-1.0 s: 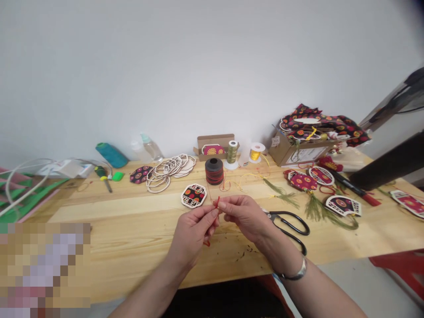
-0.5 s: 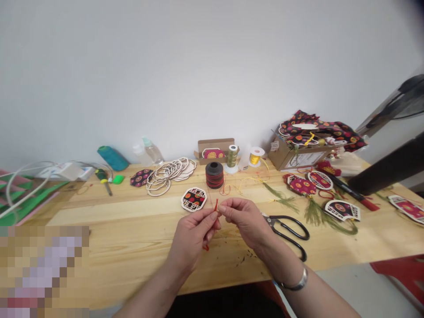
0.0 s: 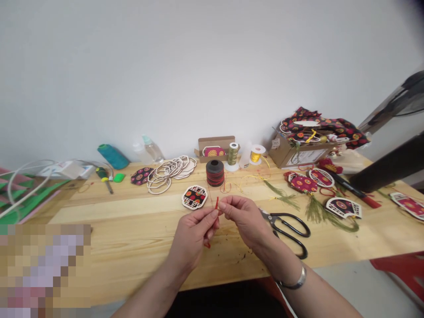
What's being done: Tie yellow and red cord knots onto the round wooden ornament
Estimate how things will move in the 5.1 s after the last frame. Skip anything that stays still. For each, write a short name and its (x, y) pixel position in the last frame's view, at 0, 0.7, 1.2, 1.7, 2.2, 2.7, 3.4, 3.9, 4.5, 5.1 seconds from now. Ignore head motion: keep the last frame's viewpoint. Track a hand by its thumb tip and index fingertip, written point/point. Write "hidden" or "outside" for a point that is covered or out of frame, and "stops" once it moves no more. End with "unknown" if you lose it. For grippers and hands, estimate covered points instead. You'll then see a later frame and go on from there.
red cord tassel: (213, 221) (211, 223) (211, 222) (213, 222) (212, 223) (214, 223) (228, 201) (220, 206) (234, 193) (220, 229)
left hand: (219, 211)/(221, 218) (219, 212)/(220, 220) (219, 212)/(221, 220) (219, 213)/(221, 221) (219, 214)/(222, 221) (221, 213)/(224, 221) (214, 208)/(215, 198) (227, 200)/(231, 197) (186, 205)/(188, 199) (222, 232)/(231, 243)
right hand: (218, 205)/(220, 211) (218, 204)/(214, 208) (216, 211)/(212, 211) (215, 209)/(217, 215) (216, 209)/(216, 214) (218, 204)/(222, 213) (232, 184)/(234, 189) (224, 191)/(226, 198) (234, 181)/(236, 186) (223, 229)/(217, 233)

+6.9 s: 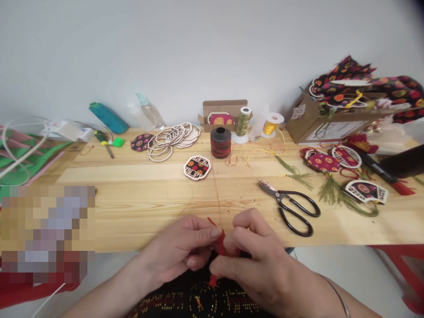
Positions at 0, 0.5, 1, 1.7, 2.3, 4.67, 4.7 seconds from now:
red cord tassel: (219, 246) (219, 233) (219, 227) (216, 208) (211, 207) (211, 220) (211, 222)
thin red thread: (217, 193) (214, 173) (215, 172) (211, 173) hidden (227, 178) (228, 179)
left hand: (226, 231)/(222, 252) (219, 198)/(217, 200) (222, 190)/(223, 188) (214, 190)/(219, 189) (204, 183)/(208, 186) (220, 202)/(223, 208) (221, 204)/(225, 211)
right hand: (225, 261)/(217, 274) (220, 269)/(219, 277) (221, 270)/(220, 279) (223, 183)/(213, 179) (221, 152)/(222, 171) unknown

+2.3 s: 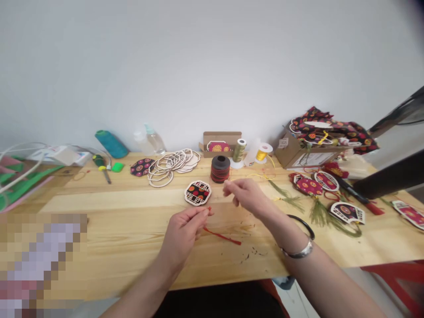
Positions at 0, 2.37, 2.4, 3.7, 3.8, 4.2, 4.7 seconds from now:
red cord tassel: (217, 234) (219, 249) (219, 251) (214, 255) stops
black scissors: (299, 224) (299, 224) (299, 224) (283, 250) (280, 263) (256, 267) (250, 258)
thin red thread: hidden (232, 205) (232, 205) (239, 205) stops
left hand: (210, 210)/(212, 213) (227, 229)/(229, 235) (228, 231)/(231, 238) (222, 227)/(224, 232) (221, 228)/(223, 233) (221, 234)/(224, 246) (221, 235)/(220, 255)

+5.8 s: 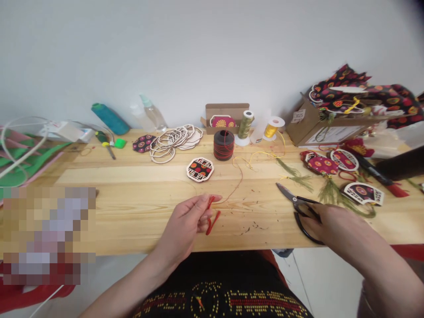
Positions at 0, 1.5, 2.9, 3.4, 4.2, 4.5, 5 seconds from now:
red cord tassel: (209, 223) (223, 225) (204, 214) (217, 188) stops
black scissors: (301, 208) (310, 212) stops
thin red thread: (240, 181) (242, 181) (223, 175) (231, 171) stops
left hand: (211, 193)/(220, 199) (229, 218)/(230, 223) (210, 187)/(213, 187) (221, 187)/(223, 187) (222, 189)/(226, 188) stops
right hand: (305, 213)/(313, 222) (224, 212)/(226, 216) (224, 194)/(224, 199) (228, 194)/(225, 200) (230, 196)/(227, 201) stops

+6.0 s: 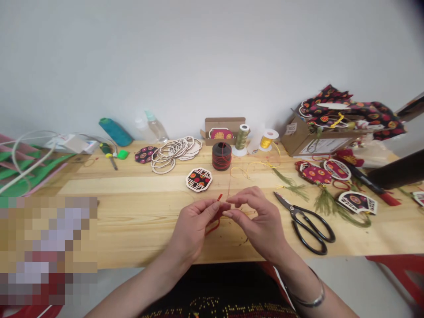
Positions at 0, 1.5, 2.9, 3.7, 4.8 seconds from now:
red cord tassel: (218, 216) (231, 206) (222, 239) (220, 242) (202, 243)
thin red thread: (229, 184) (227, 187) (221, 189) (217, 182) (215, 182)
left hand: (223, 202)/(226, 202) (229, 214)/(236, 215) (227, 216)/(226, 221) (222, 205)/(222, 207) (214, 200)/(216, 205)
right hand: (227, 210)/(227, 205) (230, 197)/(236, 203) (226, 260)/(227, 266) (222, 293)/(223, 299) (302, 225)/(300, 217)

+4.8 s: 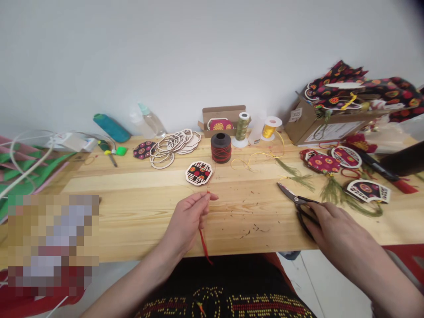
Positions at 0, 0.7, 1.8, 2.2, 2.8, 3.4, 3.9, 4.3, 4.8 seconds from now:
red cord tassel: (202, 237) (198, 238) (193, 243) (190, 237) (207, 229) (213, 233) (211, 237) (190, 228) (189, 227)
black scissors: (302, 208) (283, 225) (239, 215) (267, 220) (295, 206) stops
thin red thread: (213, 175) (211, 176) (209, 181) (207, 186) (207, 186) (207, 186) (207, 186) hidden hidden
left hand: (213, 194)/(216, 198) (212, 195)/(215, 200) (207, 198)/(210, 206) (190, 186)/(199, 192) (184, 186)/(222, 183) (218, 217)/(226, 195) (219, 210)/(226, 211) (189, 204)/(194, 206) (190, 206)/(196, 208)
right hand: (306, 215)/(305, 208) (271, 231)/(268, 213) (233, 221)/(241, 224) (274, 224)/(278, 221) (262, 199)/(256, 192) (216, 204)/(222, 212) (216, 200)/(222, 208) (205, 202)/(207, 206) (234, 16)/(223, 40)

